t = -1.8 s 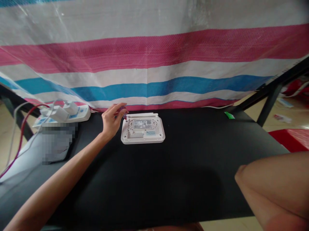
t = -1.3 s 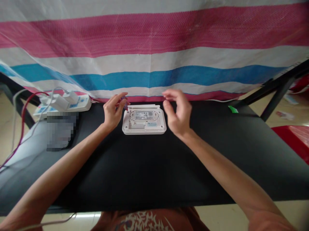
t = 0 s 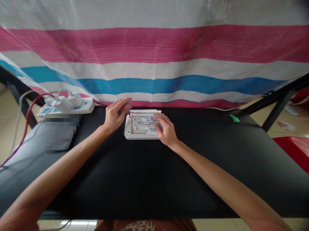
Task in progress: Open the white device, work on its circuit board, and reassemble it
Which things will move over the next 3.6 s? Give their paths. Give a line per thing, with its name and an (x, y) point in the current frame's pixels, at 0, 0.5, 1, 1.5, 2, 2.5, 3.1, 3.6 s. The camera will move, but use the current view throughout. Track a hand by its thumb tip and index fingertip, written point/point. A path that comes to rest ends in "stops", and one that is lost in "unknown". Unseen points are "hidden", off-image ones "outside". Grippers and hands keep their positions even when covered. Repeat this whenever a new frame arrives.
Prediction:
purple-handled screwdriver: (128, 111) (128, 106) (129, 109) (130, 105) stops

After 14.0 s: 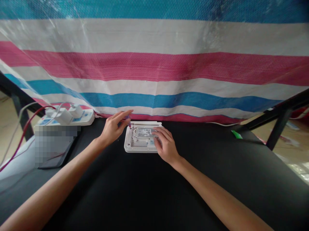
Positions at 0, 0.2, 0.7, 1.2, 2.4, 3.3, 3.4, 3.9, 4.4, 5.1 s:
purple-handled screwdriver: (129, 122) (128, 121) (129, 120) (117, 109) (145, 130) (153, 139) (154, 137) (159, 136) (179, 126) (176, 143)
left hand: (130, 119)/(134, 111) (132, 120)/(134, 112) (133, 121)/(133, 113) (119, 108)/(113, 99) (143, 130)/(142, 131) (149, 139)/(150, 137) (149, 138)/(149, 136) (153, 138)/(149, 123) (154, 140)/(154, 128) (158, 153)/(159, 130)
right hand: (155, 138)/(151, 134) (155, 138)/(151, 134) (155, 138)/(151, 134) (155, 137)/(151, 134) (161, 132)/(159, 137) (155, 136)/(156, 143) (155, 134)/(157, 140) (162, 127)/(157, 130) (174, 125)/(172, 129) (176, 141)/(177, 145)

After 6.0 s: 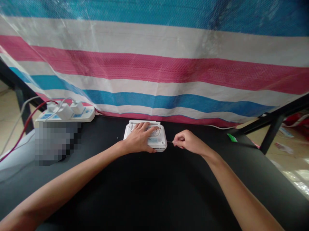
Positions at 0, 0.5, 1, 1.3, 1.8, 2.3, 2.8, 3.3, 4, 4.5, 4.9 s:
purple-handled screwdriver: (174, 142) (174, 151) (175, 146) (171, 145) (177, 149) (178, 155) stops
white device cover: (145, 136) (145, 136) (145, 136) (145, 137) (146, 135) (145, 131) (146, 122) stops
left hand: (155, 152)/(159, 127) (154, 155)/(158, 129) (149, 154)/(156, 128) (149, 154)/(156, 128) (148, 152)/(157, 128) (146, 146)/(155, 123) (136, 122)/(138, 119) (138, 116)/(144, 111) (142, 121)/(147, 110) (137, 121)/(147, 112) (135, 120)/(147, 112)
right hand: (173, 143)/(176, 147) (168, 138)/(168, 144) (175, 146)/(178, 152) (168, 145)/(171, 150) (172, 137)/(172, 142) (164, 132)/(159, 126) (162, 125)/(164, 129) (165, 121)/(161, 117) (151, 117)/(150, 115) (151, 117)/(149, 115) (151, 117)/(147, 113)

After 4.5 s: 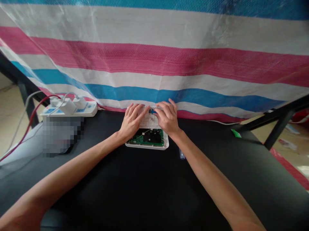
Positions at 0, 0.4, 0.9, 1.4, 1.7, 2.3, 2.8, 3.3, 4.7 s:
right hand: (154, 112)/(151, 111) (154, 112)/(149, 108) (154, 110)/(151, 109) (154, 111)/(150, 110) (155, 113)/(148, 111) (156, 113)/(149, 109) (157, 112)/(153, 111) (158, 112)/(153, 110) (162, 114)/(156, 114)

